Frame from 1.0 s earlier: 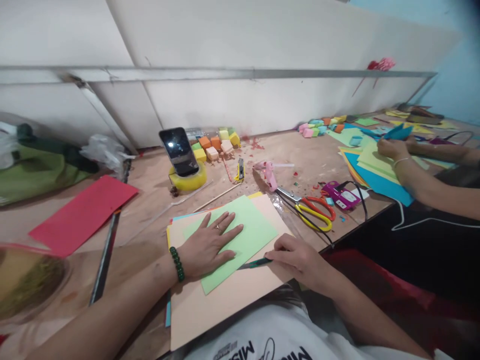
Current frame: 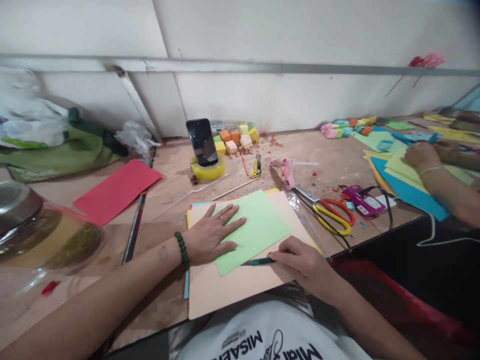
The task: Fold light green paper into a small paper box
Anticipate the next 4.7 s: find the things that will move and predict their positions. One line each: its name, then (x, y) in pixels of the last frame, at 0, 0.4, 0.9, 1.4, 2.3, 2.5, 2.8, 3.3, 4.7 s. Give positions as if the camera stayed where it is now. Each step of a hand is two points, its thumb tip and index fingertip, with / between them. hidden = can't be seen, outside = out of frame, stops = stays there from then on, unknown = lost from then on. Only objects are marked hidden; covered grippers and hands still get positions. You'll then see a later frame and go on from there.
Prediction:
green utility knife: (259, 262) (254, 266) (234, 289) (307, 207) (318, 218) stops
light green paper sheet: (249, 230) (249, 230) (249, 230) (249, 230) (238, 224) (239, 227) (240, 221) (237, 227) (243, 230)
right hand: (281, 257)/(267, 257) (277, 261)/(263, 261) (262, 275)/(250, 276) (317, 213)/(312, 215) (280, 243)/(274, 220) (287, 234)/(282, 212) (285, 217)/(286, 186) (284, 226)/(272, 231) (283, 231)/(259, 215)

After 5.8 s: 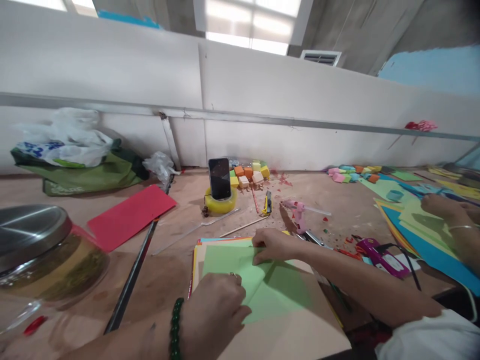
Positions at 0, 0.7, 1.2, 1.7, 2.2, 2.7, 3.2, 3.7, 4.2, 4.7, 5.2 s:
light green paper sheet: (251, 280) (227, 244) (233, 241) (234, 237) (233, 239) (238, 242) (238, 236) (239, 239) (240, 240) stops
left hand: (242, 309)/(233, 315) (223, 225)/(222, 232) (226, 228)/(227, 233) (228, 231)/(232, 233) (227, 230)/(233, 233) (233, 234)/(235, 240) (230, 233)/(228, 238) (229, 234)/(230, 239) (230, 235)/(226, 238) (228, 233)/(224, 237) (230, 237)/(223, 243)
right hand: (255, 264)/(259, 254) (238, 205)/(231, 190) (230, 222)/(231, 199) (230, 220)/(232, 195) (228, 222)/(230, 198) (238, 205)/(245, 185) (245, 195)/(251, 179) (251, 192)/(257, 176) (256, 188)/(263, 174) (256, 187)/(263, 174) (258, 188)/(267, 170)

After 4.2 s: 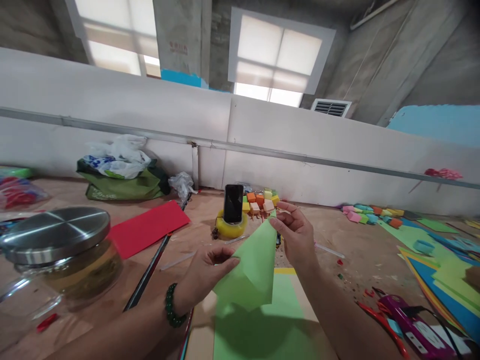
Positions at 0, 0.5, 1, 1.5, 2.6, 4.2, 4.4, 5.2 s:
light green paper sheet: (251, 268) (249, 267) (250, 270) (251, 279) (247, 273) (243, 265) stops
right hand: (270, 218)/(277, 205) (271, 217)/(278, 205) (272, 218)/(281, 202) (278, 216)/(283, 201) (258, 229)/(264, 208) (258, 229)/(259, 210) (255, 230)/(258, 213) (250, 234)/(254, 216)

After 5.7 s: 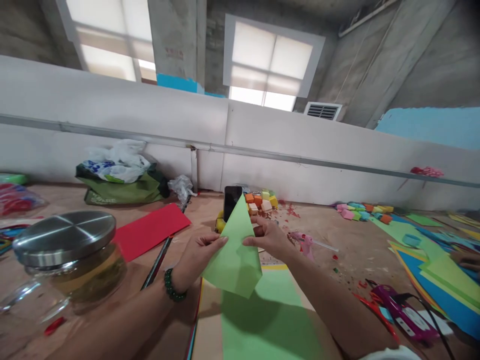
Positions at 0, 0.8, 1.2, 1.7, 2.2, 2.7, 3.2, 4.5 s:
light green paper sheet: (236, 253) (240, 258) (243, 269) (254, 325) (257, 316) (255, 314) (258, 316) (258, 309)
left hand: (233, 239)/(230, 247) (234, 240)/(232, 248) (241, 248)/(237, 255) (268, 292)/(252, 296) (264, 285)/(248, 284) (262, 283)/(251, 276) (271, 285)/(269, 276) outside/(271, 338)
right hand: (239, 244)/(240, 227) (262, 267)/(262, 246) (271, 287)/(267, 258) (281, 305)/(277, 269) (281, 274)/(282, 258) (274, 276)/(269, 274) (267, 277)/(268, 281) (283, 306)/(276, 260)

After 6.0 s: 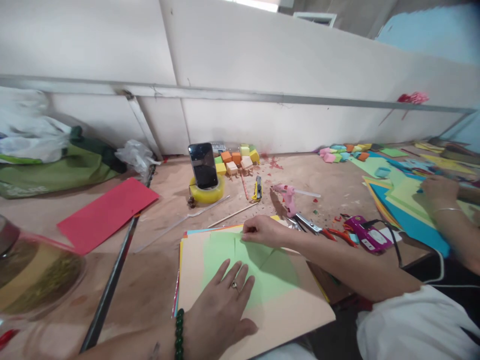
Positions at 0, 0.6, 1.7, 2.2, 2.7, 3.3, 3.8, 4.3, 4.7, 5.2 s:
light green paper sheet: (239, 265) (235, 271) (240, 276) (245, 266) (246, 267) (246, 266) (241, 264) (242, 265) (245, 269) (246, 268)
left hand: (257, 328)/(254, 281) (231, 252)/(232, 234) (240, 273)/(240, 270) (236, 295)/(253, 285) (234, 298)/(255, 290) (234, 297)/(253, 291) (233, 340)/(240, 321) (229, 346)/(240, 315) (227, 351)/(238, 323) (209, 357)/(235, 323)
right hand: (243, 238)/(246, 240) (244, 243)/(245, 245) (240, 242)/(243, 247) (245, 242)/(242, 227) (264, 264)/(254, 218) (272, 242)/(267, 239) (251, 289)/(257, 274) (271, 259)/(278, 248) (278, 239)/(285, 242) (279, 248)/(282, 248)

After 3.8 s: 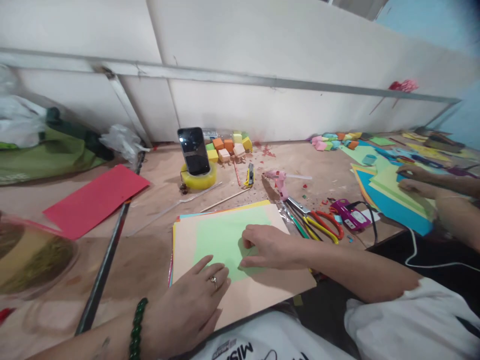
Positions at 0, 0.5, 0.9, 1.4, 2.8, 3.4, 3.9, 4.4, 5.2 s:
light green paper sheet: (231, 243) (232, 245) (235, 248) (236, 247) (231, 258) (232, 249) stops
left hand: (223, 307)/(230, 291) (219, 312)/(230, 287) (218, 316)/(229, 293) (201, 322)/(226, 293) (192, 278)/(213, 274) (206, 254)/(188, 264) (209, 247)/(192, 261) (208, 252)/(193, 264) (208, 252)/(195, 265)
right hand: (241, 264)/(246, 251) (260, 239)/(267, 229) (267, 220)/(274, 223) (268, 229)/(271, 229) (255, 271)/(247, 268) (252, 255)/(259, 266) (253, 252)/(259, 263) stops

